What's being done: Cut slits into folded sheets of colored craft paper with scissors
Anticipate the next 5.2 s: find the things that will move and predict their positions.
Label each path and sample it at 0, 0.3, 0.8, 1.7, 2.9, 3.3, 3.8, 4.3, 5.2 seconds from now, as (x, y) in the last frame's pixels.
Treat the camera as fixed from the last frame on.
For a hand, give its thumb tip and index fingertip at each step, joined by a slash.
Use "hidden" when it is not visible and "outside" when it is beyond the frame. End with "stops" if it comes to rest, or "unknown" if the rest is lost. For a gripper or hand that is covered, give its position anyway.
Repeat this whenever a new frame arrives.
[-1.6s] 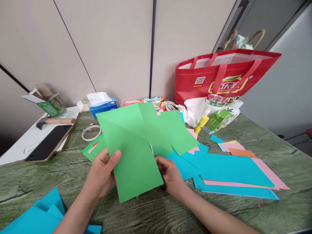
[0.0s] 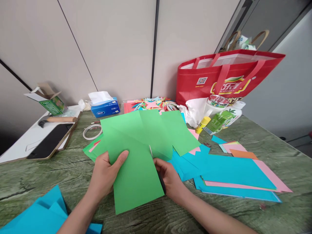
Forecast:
green paper sheet with slit: (137, 154) (137, 154) (138, 154) (138, 156) (139, 165) (139, 170) (140, 174) (142, 171) (140, 161)
black-handled scissors: (157, 170) (157, 169) (158, 170) (157, 168) (180, 144) (178, 147) (181, 143) (182, 142) (159, 173)
left hand: (127, 153)/(126, 152) (128, 153)/(126, 153) (128, 153)/(127, 153) (128, 154)/(128, 151) (122, 153)/(123, 153) (120, 155)/(124, 149) (121, 154)/(122, 149) (123, 152)/(124, 147) (122, 150)/(120, 143)
right hand: (144, 183)/(146, 172) (144, 184)/(146, 172) (144, 183)/(147, 173) (147, 174)/(149, 174) (167, 149)/(170, 140) (166, 151)/(169, 144) (168, 147)/(171, 140) (171, 143)/(174, 138) (149, 186)/(140, 173)

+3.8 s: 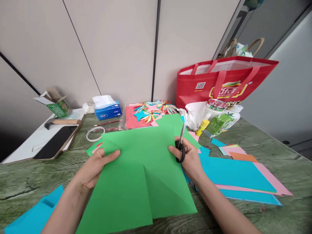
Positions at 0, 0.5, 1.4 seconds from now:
green paper sheet with slit: (141, 174) (143, 171) (141, 161)
black-handled scissors: (181, 145) (181, 144) (160, 173)
right hand: (168, 148)/(172, 142) (171, 144)/(174, 140) (150, 184)/(142, 173)

